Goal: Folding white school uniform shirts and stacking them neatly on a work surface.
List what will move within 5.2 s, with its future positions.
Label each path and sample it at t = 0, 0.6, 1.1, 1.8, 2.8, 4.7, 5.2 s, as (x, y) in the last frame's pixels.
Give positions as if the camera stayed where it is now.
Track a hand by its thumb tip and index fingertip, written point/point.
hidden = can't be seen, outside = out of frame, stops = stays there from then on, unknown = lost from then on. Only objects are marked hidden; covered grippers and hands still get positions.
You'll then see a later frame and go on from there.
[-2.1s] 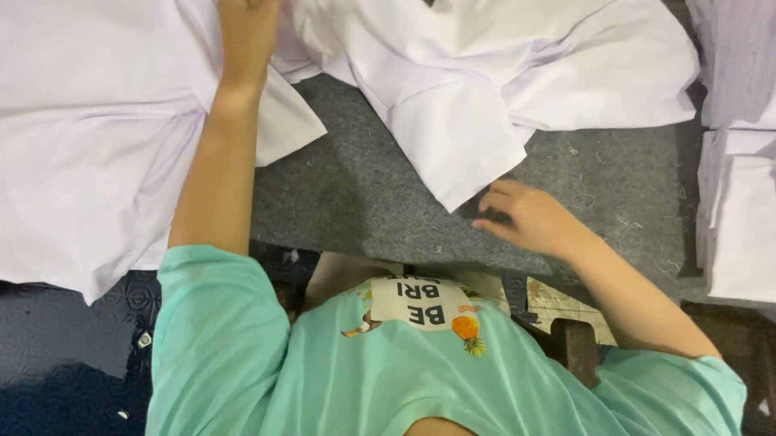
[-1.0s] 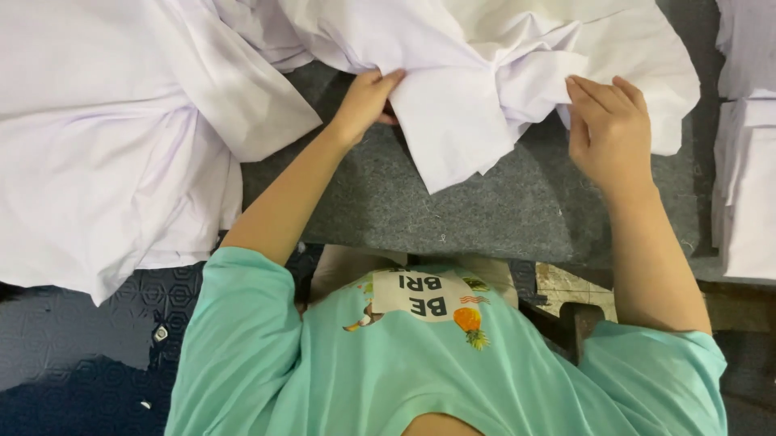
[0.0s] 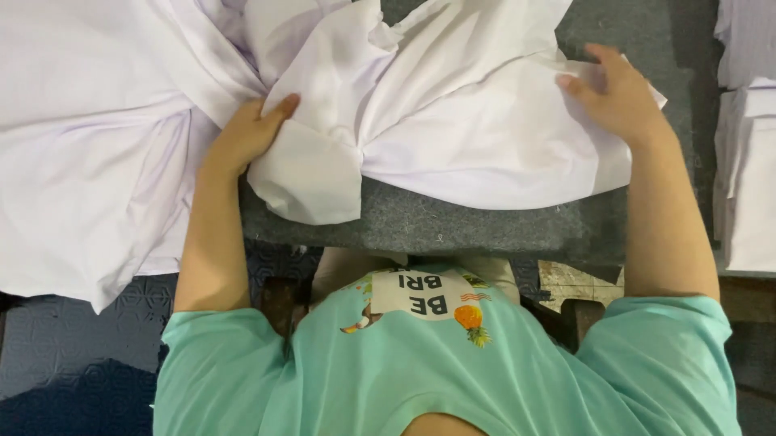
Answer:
white school uniform shirt: (443, 109) (471, 35) (493, 64) (466, 131) (462, 147) (455, 46) (466, 118)
left hand: (289, 88)/(290, 111) outside (297, 94)/(291, 93) (301, 160)/(294, 145) (326, 145)/(291, 73) (225, 45)/(211, 47) (301, 189)/(307, 167)
right hand: (574, 73)/(595, 45) (629, 23)/(631, 24) (736, 131)/(735, 129) (714, 166)/(726, 153) (652, 183)/(668, 205) (741, 88)/(767, 52) (660, 159)/(665, 166)

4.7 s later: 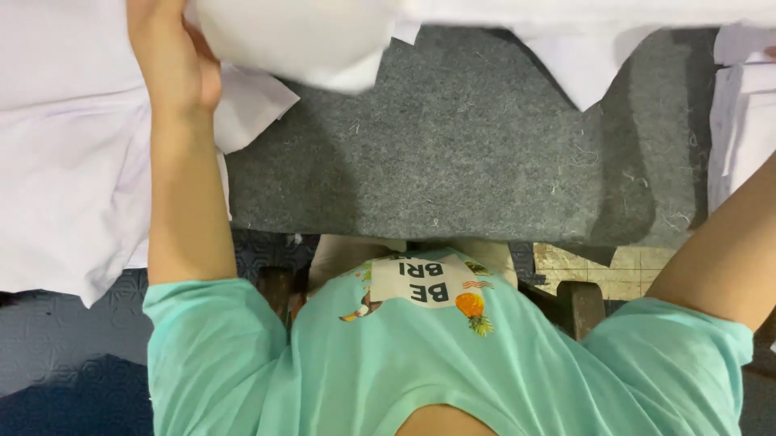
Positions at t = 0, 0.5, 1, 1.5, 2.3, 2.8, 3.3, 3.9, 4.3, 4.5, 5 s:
white school uniform shirt: (449, 15) (460, 90) (456, 112) (451, 114) (450, 120) (455, 123) (458, 120) (453, 119) (454, 120) (453, 119) (447, 120)
left hand: (208, 13)/(193, 14) (293, 164)/(299, 144) (315, 182)/(321, 171) (269, 163)/(282, 165) (243, 129)/(252, 128) (273, 137)/(264, 155) (269, 134)/(265, 132) (263, 134)/(263, 134) stops
right hand: (738, 58)/(766, 19) (657, 130)/(662, 138) (641, 139)/(664, 124) (393, 212)/(378, 205) (397, 222)/(397, 212) (399, 223)/(396, 213) (434, 177)/(442, 157) (450, 174)/(459, 163) (450, 177)/(448, 174) (452, 182)/(450, 185) (464, 173)/(464, 177)

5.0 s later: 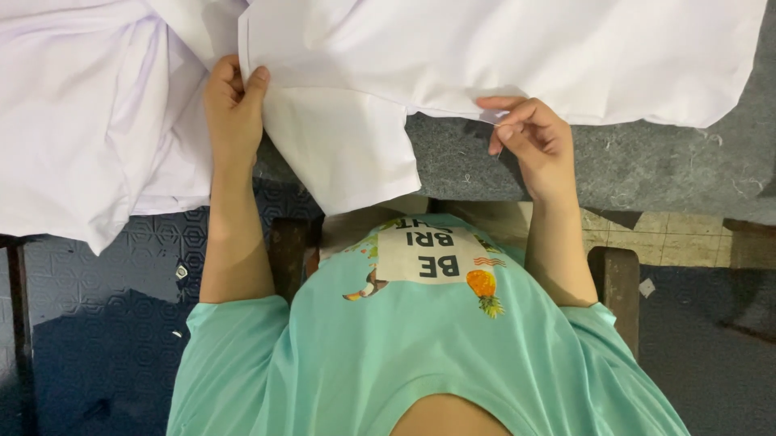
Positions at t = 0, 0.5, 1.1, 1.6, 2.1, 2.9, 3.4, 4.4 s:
white school uniform shirt: (485, 58) (485, 54) (488, 48) (489, 50) (483, 52) (471, 51) (474, 63) (475, 67)
left hand: (262, 70)/(262, 67) (294, 62)/(250, 23) (454, 122)/(452, 122) (453, 122)/(451, 125) (402, 131)/(419, 119) (379, 144)/(375, 119) (332, 128)/(338, 135) (220, 92)/(227, 109)
right hand: (499, 124)/(500, 129) (473, 127)/(474, 113) (488, 122)/(489, 127) (526, 128)/(530, 130) (628, 126)/(624, 131) (720, 128)/(716, 134) (722, 128)/(735, 123) (690, 147)/(702, 158)

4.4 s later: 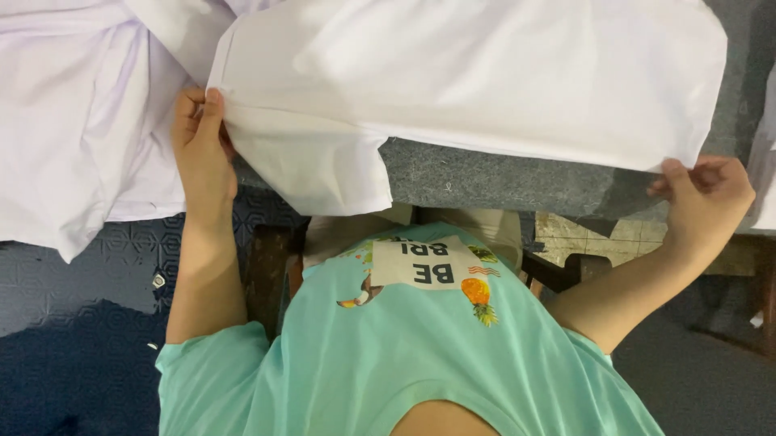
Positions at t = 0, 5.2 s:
white school uniform shirt: (467, 73) (494, 38)
left hand: (209, 91)/(217, 110) (305, 83)/(325, 5)
right hand: (670, 155)/(682, 165) outside

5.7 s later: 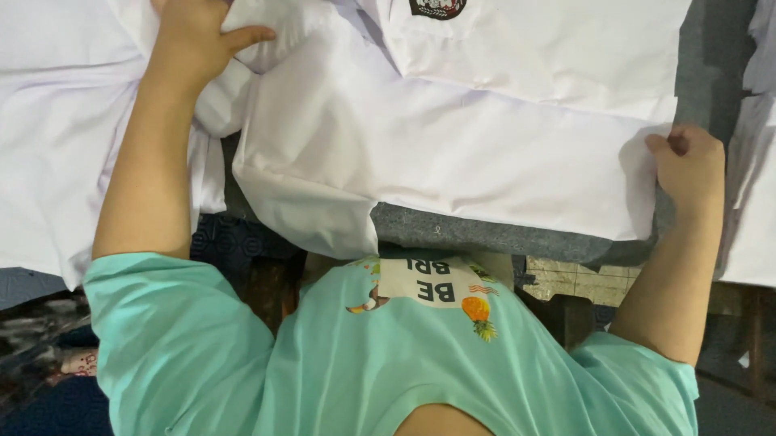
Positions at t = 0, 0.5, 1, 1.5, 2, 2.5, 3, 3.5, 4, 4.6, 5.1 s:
white school uniform shirt: (461, 97) (461, 102) (453, 121) (449, 137) (454, 141) (451, 149) (448, 138) (456, 134) (453, 116) (441, 115) (457, 118)
right hand: (652, 141)/(657, 142) (664, 160)/(668, 166) (643, 190)/(649, 208) (674, 198)/(685, 241) (654, 216)/(661, 236) (669, 218)/(658, 237) (669, 210)/(663, 220) (689, 144)/(678, 143) (672, 118)/(670, 114) (676, 107)/(673, 109) (680, 104)/(680, 104)

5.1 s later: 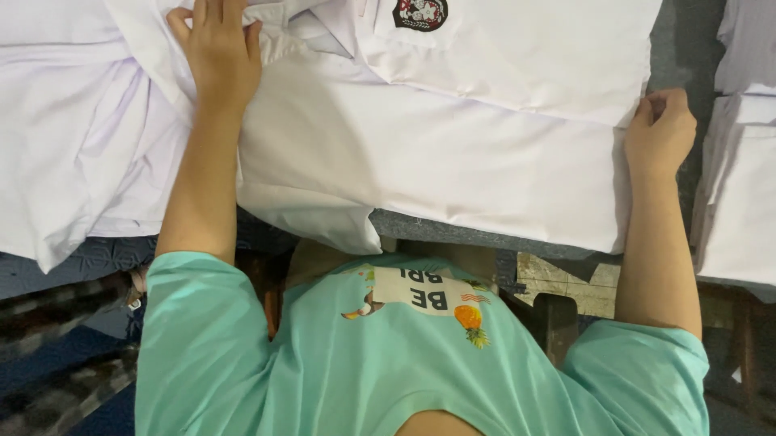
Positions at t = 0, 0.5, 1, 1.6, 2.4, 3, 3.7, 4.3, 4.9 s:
left hand: (253, 24)/(247, 6) (237, 22)/outside (305, 83)/(288, 41) (235, 117)/(218, 113) (230, 105)/(222, 114) (229, 114)/(224, 148) (229, 110)/(224, 118) (237, 116)/(239, 109) (232, 92)/(229, 107)
right hand: (649, 101)/(649, 102) (652, 100)/(653, 102) (653, 98)/(652, 101) (637, 153)/(649, 162) (650, 172)/(653, 189) (651, 186)/(650, 197) stops

